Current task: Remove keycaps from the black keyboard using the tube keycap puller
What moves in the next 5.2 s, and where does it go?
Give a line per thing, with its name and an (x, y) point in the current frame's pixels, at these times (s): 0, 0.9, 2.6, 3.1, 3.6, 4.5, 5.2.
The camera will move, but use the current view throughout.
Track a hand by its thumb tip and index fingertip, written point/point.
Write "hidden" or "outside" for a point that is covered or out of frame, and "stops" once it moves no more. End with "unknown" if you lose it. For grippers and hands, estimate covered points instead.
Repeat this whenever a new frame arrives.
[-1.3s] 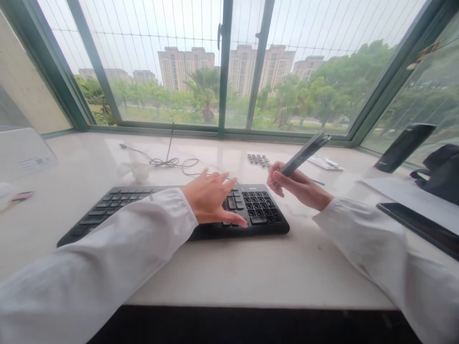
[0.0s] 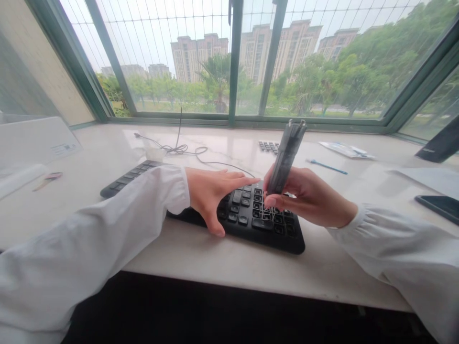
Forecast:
dark tube keycap puller: (285, 161) (266, 172) (250, 180) (248, 182) (250, 184) (243, 184) (233, 194)
left hand: (220, 235)/(258, 182) (224, 245)/(260, 186) unknown
right hand: (262, 205)/(271, 196) (250, 205)/(254, 189) (240, 208)/(240, 203) (244, 222)/(250, 215) (244, 225)/(245, 213) (245, 218)/(234, 205) (243, 224)/(240, 232)

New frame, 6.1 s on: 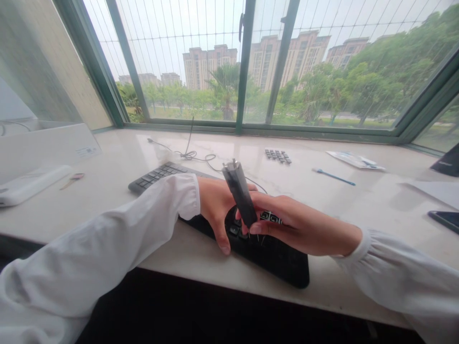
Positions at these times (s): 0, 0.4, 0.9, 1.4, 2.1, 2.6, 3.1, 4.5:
dark tube keycap puller: (240, 196) (242, 196) (236, 197) (234, 202) (248, 209) (256, 194) (265, 183) (274, 182)
left hand: (225, 256)/(251, 227) (226, 258)/(247, 236) (223, 257)/(261, 220) (217, 258)/(263, 215) (216, 258)/(268, 204) (233, 252)/(266, 209) (233, 250)/(261, 212) (271, 220)/(267, 221)
right hand: (248, 230)/(245, 231) (252, 226)/(249, 231) (250, 224)/(252, 234) (246, 237)/(246, 236) (257, 247)/(250, 239) (261, 225)/(256, 229) (266, 207)/(262, 222) (270, 216)/(264, 206)

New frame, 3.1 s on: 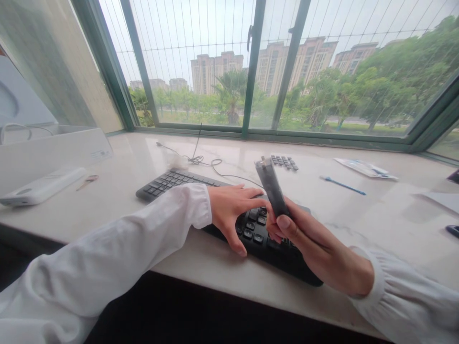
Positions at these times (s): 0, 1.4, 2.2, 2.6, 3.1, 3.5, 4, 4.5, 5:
dark tube keycap puller: (273, 192) (282, 191) (278, 194) (278, 195) (280, 195) (270, 192) (271, 193) (280, 196) (284, 201)
left hand: (240, 258)/(268, 219) (279, 229)/(274, 229) (268, 232)/(267, 234) (270, 235)/(268, 236) (273, 236)/(263, 238) (269, 234)/(258, 235) (271, 235)/(262, 236) (268, 244)/(265, 240) (269, 248)/(265, 243)
right hand: (274, 217)/(270, 231) (279, 225)/(272, 214) (270, 231)/(268, 218) (272, 232)/(267, 217) (272, 231)/(267, 220) (268, 225)/(268, 208) (267, 229)/(270, 210) (273, 234)/(271, 213) (277, 245)/(271, 233)

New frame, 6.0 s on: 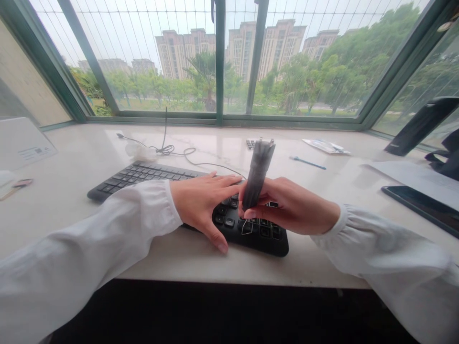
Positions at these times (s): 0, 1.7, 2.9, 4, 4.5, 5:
dark tube keycap puller: (257, 178) (199, 180) (189, 183) (201, 183) (202, 184) (199, 188)
right hand: (245, 216)/(245, 207) (199, 215)/(195, 206) (199, 214)/(206, 218) (207, 220)/(221, 217) (206, 218)/(224, 218) (206, 223)/(217, 221)

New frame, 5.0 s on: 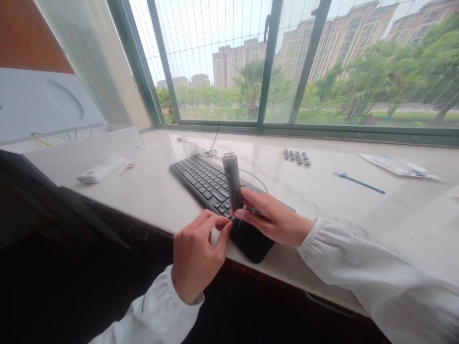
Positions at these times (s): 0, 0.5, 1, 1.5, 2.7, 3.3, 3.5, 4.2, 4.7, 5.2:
dark tube keycap puller: (233, 185) (235, 182) (233, 184) (228, 182) (231, 179) (231, 178) (229, 179) (224, 181) (213, 193) (213, 197)
left hand: (228, 225)/(228, 228) (224, 219)/(227, 218) (227, 217)/(229, 222) (228, 221)/(227, 224) (228, 211)/(231, 214) (227, 215)/(229, 220) (228, 217)/(228, 221) (226, 225)/(227, 228) (232, 221)/(227, 217) (232, 221)/(230, 216)
right hand: (234, 212)/(244, 214) (235, 210)/(242, 214) (231, 209)/(246, 212) (231, 207)/(243, 210) (232, 201)/(245, 205) (233, 200)/(246, 207) (232, 201)/(247, 208) (232, 206)/(242, 213) (233, 205)/(243, 212) (236, 208)/(232, 204)

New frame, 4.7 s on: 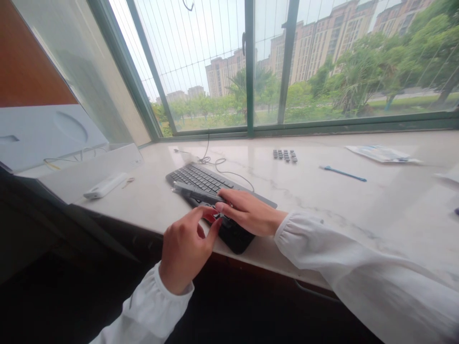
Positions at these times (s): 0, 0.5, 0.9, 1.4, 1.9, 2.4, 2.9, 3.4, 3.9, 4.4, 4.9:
dark tube keycap puller: (197, 195) (197, 199) (200, 192) (205, 185) (216, 183) (218, 183) (218, 184) (217, 185) (216, 185) (216, 185) (210, 186)
right hand: (215, 204)/(226, 209) (218, 207)/(216, 204) (216, 200)/(220, 207) (215, 198)/(220, 205) (215, 197)/(232, 205) (214, 200)/(230, 206) (212, 203)/(228, 207) (212, 205)/(230, 208) (212, 203)/(232, 207) (212, 202)/(233, 208) (215, 199)/(225, 212)

